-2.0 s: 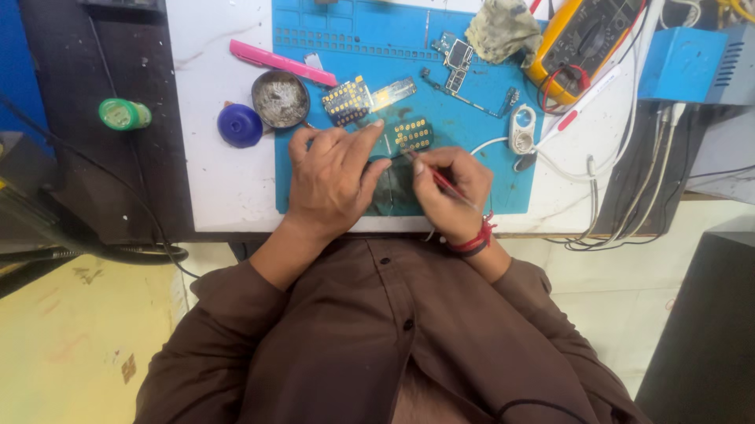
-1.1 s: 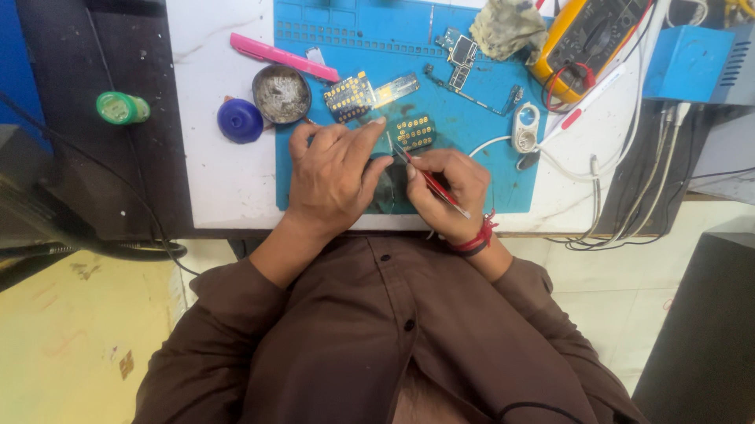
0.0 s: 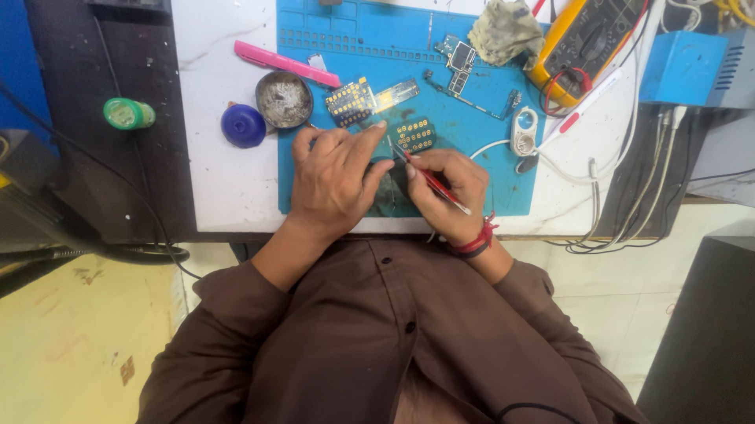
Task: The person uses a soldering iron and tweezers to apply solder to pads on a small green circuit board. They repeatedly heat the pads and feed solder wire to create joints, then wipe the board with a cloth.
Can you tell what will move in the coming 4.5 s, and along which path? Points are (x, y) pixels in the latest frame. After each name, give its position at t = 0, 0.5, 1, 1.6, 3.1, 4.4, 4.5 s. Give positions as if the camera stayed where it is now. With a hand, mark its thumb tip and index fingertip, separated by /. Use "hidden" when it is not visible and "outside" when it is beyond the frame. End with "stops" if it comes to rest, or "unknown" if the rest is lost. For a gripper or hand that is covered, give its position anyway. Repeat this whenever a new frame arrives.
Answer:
red-handled tweezers: (433, 181) (500, 169) (409, 157) (402, 146) (403, 153) (410, 143) (410, 156)
right hand: (412, 168)/(416, 161) (518, 149)/(479, 161) (424, 178)/(408, 153) (411, 177)/(401, 149) (409, 177)/(399, 151) (414, 170)/(409, 149) (413, 174)/(407, 153)

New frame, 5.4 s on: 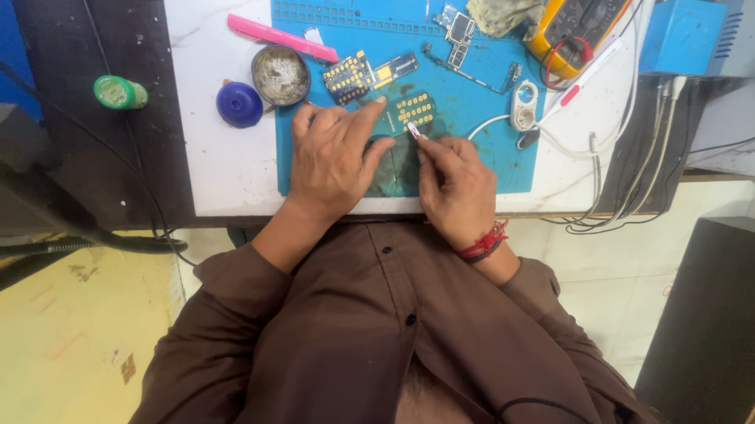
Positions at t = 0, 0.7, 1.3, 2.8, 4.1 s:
red-handled tweezers: (419, 137) (434, 150) (448, 162) stops
right hand: (424, 158)/(420, 138) (453, 140)/(463, 123) (424, 136)/(435, 131) stops

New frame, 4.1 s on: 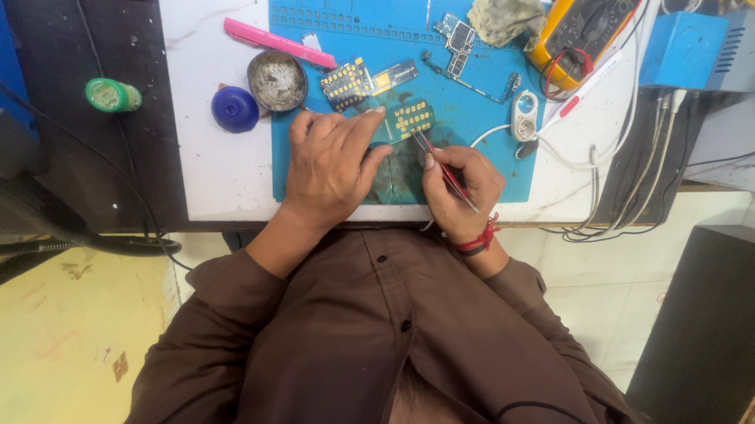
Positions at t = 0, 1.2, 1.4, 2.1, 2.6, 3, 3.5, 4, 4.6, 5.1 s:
red-handled tweezers: (446, 172) (440, 175) (441, 174) (438, 175) (445, 167) (438, 167) (433, 158) (434, 157) (433, 156) (425, 161)
right hand: (425, 143)/(434, 139) (425, 158)/(434, 156) (427, 161)/(434, 158) (415, 151)/(423, 145) (425, 138)/(435, 134) (410, 130)/(417, 118) (415, 143)/(423, 136) (416, 142)/(423, 134) (415, 138)/(422, 129) (391, 129)/(401, 116)

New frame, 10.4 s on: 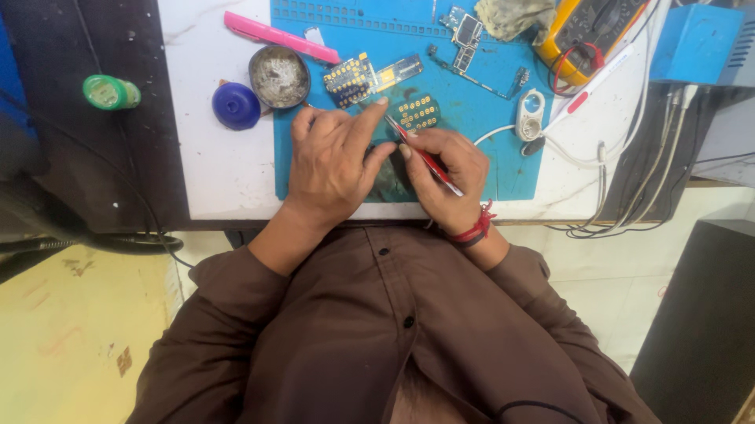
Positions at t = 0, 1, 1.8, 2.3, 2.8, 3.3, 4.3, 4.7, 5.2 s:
left hand: (391, 146)/(382, 98) (391, 147)/(384, 98) (392, 146)/(382, 98) (391, 145)/(382, 98) (392, 146)/(382, 98) (390, 145)/(381, 98) (390, 145)/(371, 88) stops
right hand: (402, 143)/(409, 131) (398, 144)/(401, 134) (409, 142)/(416, 134) (405, 145)/(411, 139) (399, 137)/(406, 128) (393, 133)/(401, 123) (388, 128)/(396, 111) (398, 143)/(407, 127) (401, 148)/(408, 135)

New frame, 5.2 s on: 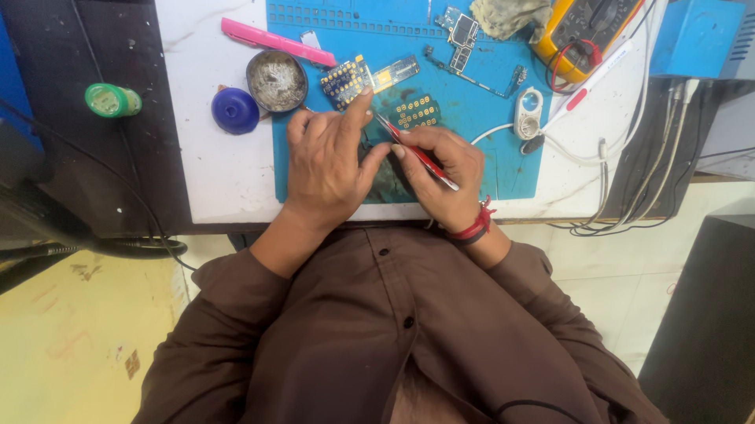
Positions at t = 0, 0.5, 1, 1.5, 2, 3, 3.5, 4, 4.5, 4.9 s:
red-handled tweezers: (418, 152) (416, 151) (422, 154) (429, 154) (432, 154) (435, 153) (431, 156) (429, 156) (441, 147) (471, 147)
left hand: (386, 147)/(365, 88) (387, 148)/(364, 90) (386, 145)/(366, 89) (388, 147)/(366, 90) (390, 145)/(368, 90) (392, 145)/(370, 90) (391, 147)/(371, 91) (390, 146)/(371, 91) (393, 141)/(371, 85) (398, 154)/(380, 107)
right hand: (400, 149)/(406, 137) (399, 148)/(404, 133) (404, 145)/(410, 134) (399, 116)/(407, 108) (402, 115)/(410, 107) (411, 122)/(420, 117) (395, 111)/(404, 100) (396, 118)/(404, 107) (417, 127)/(425, 117) (453, 138)/(462, 119)

